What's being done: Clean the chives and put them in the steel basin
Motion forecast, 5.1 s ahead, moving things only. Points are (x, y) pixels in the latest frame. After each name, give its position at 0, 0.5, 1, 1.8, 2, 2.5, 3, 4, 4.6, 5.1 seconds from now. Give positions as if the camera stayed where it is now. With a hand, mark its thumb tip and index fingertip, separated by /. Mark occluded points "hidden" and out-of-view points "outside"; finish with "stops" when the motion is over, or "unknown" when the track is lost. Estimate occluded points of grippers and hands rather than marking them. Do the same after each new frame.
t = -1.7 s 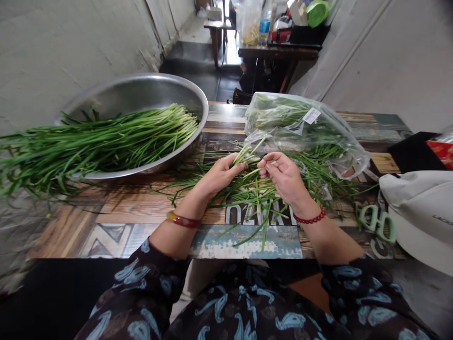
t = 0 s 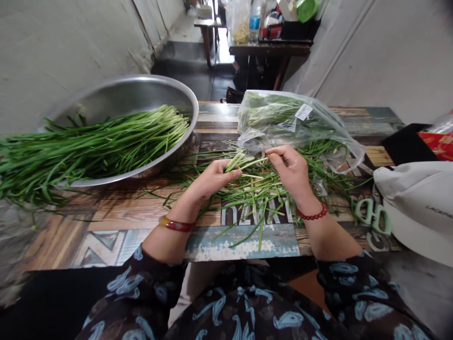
small bunch of chives: (236, 165) (237, 166) (234, 163) (237, 166) (238, 168) (237, 168) (236, 167) (238, 171) (243, 174) (211, 151)
left hand: (245, 173)/(237, 178) (246, 173)/(237, 179) (244, 169)/(234, 175) (245, 174)/(238, 181) (247, 176)/(242, 183) (248, 174)/(242, 181) (247, 173)/(240, 183) (249, 176)/(249, 179) (247, 181)/(251, 177) (226, 150)/(222, 159)
right hand: (271, 155)/(266, 157) (263, 162)/(264, 167) (271, 154)/(268, 166) (264, 158)/(263, 157) (264, 159)/(261, 160) (268, 155)/(263, 160) (254, 165)/(254, 164) (253, 169)/(253, 170) (246, 178)/(246, 167) (263, 162)/(259, 156)

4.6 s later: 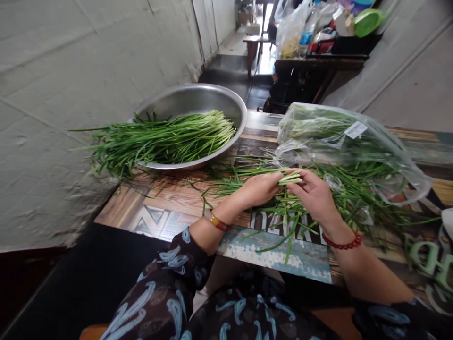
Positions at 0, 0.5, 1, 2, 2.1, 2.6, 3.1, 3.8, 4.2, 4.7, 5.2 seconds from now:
small bunch of chives: (280, 179) (257, 153) (262, 157) (208, 108) (202, 102) (184, 129) hidden hidden hidden hidden hidden
small bunch of chives: hidden hidden hidden hidden hidden hidden hidden (273, 164) (272, 169) (274, 176) (275, 176)
left hand: (282, 187)/(286, 184) (272, 154)/(265, 161) (265, 110)/(274, 130) unknown
right hand: (284, 184)/(284, 174) (306, 171)/(300, 164) (314, 182)/(292, 166) (279, 188)/(275, 189) (278, 191)/(274, 191) (278, 192)/(273, 192) (315, 166)/(305, 165) (306, 165)/(302, 158) (292, 163)/(288, 165) (293, 171)/(289, 170) (283, 175)/(283, 171)

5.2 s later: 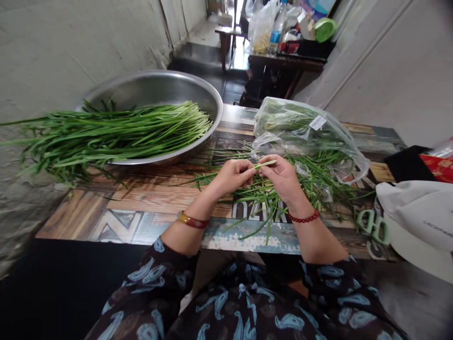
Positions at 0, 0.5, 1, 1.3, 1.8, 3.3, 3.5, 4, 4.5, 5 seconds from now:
small bunch of chives: (253, 167) (254, 164) (256, 166) (247, 156) (254, 165) (253, 166) (253, 165) (255, 166) (233, 153) (223, 149)
left hand: (257, 171)/(254, 179) (253, 168)/(250, 176) (255, 171)/(254, 179) (249, 160)/(248, 168) (254, 168)/(248, 176) (253, 169)/(249, 177) (254, 169)/(249, 177) (254, 168)/(250, 176) (233, 158)/(236, 160) (230, 148)/(231, 156)
right hand: (260, 165)/(260, 161) (273, 155)/(273, 154) (261, 167)/(259, 168) (271, 160)/(270, 165) (259, 168)/(258, 175) (259, 166)/(261, 168) (261, 163)/(262, 165) (278, 152)/(276, 161) (267, 165)/(266, 163) (263, 165)/(260, 164)

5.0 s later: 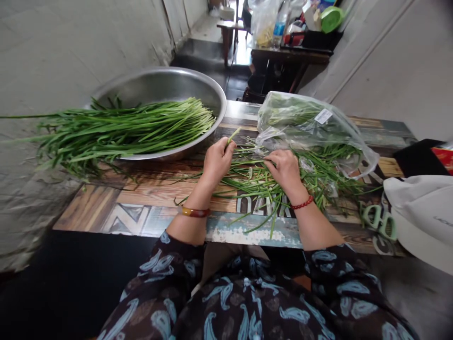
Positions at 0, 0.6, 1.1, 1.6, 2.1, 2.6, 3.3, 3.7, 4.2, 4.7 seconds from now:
small bunch of chives: (226, 144) (245, 160) (247, 157) (247, 158) (249, 161) (248, 160) (221, 141) (225, 144) (226, 145) (237, 151)
left hand: (234, 144)/(235, 151) (254, 163)/(252, 165) (253, 162)/(249, 167) (254, 164)/(249, 169) (251, 164)/(246, 171) (252, 163)/(248, 169) (225, 140)/(228, 147) (232, 143)/(227, 154) (232, 145)/(229, 155) (244, 153)/(245, 156)
right hand: (266, 161)/(264, 160) (270, 153)/(268, 159) (268, 155)/(268, 151) (276, 148)/(274, 155) (264, 157)/(265, 161) (272, 154)/(269, 153) (271, 156)/(266, 156) (260, 150)/(256, 149) (260, 152)/(258, 152) (265, 159)/(260, 156)

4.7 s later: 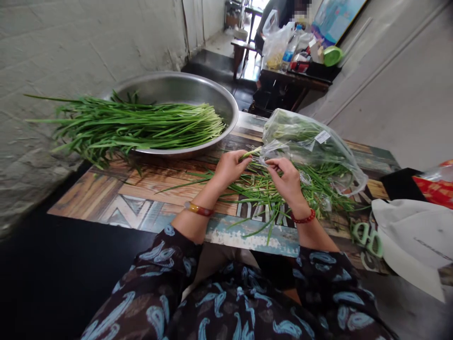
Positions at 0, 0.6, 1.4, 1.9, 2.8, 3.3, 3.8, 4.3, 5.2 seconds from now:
small bunch of chives: (243, 157) (251, 163) (254, 166) (259, 169) (253, 166) (249, 157) (218, 134) (169, 107) hidden
left hand: (251, 160)/(251, 162) (258, 169)/(253, 174) (263, 172)/(255, 179) (264, 174)/(256, 181) (275, 159)/(263, 169) (235, 111)/(240, 128) (199, 39)/(198, 92) (200, 110)/(194, 106) (293, 164)/(300, 160)
right hand: (270, 167)/(265, 164) (288, 160)/(283, 162) (288, 158)/(283, 163) (272, 166)/(268, 171) (251, 186)/(252, 160) (266, 178)/(256, 184) (265, 174)/(259, 181) (256, 177)/(251, 182) (253, 177)/(251, 178)

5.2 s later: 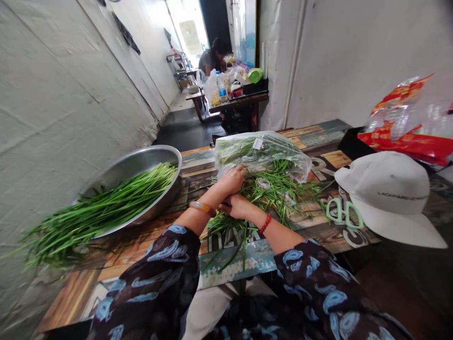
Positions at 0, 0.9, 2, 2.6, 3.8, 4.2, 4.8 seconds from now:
large tied bundle of chives: hidden (248, 158) (250, 164) (250, 163) (236, 172) (227, 180) (207, 199)
left hand: (246, 181)/(250, 176) (233, 159)/(237, 150) (233, 173)/(232, 166) (232, 175)/(232, 165) (204, 190)/(200, 180) unknown
right hand: (217, 209)/(219, 210) (218, 208)/(217, 209) (223, 209)/(224, 211) (223, 210)/(224, 214) (217, 208)/(217, 210) (221, 191)/(219, 196) (213, 207)/(208, 199)

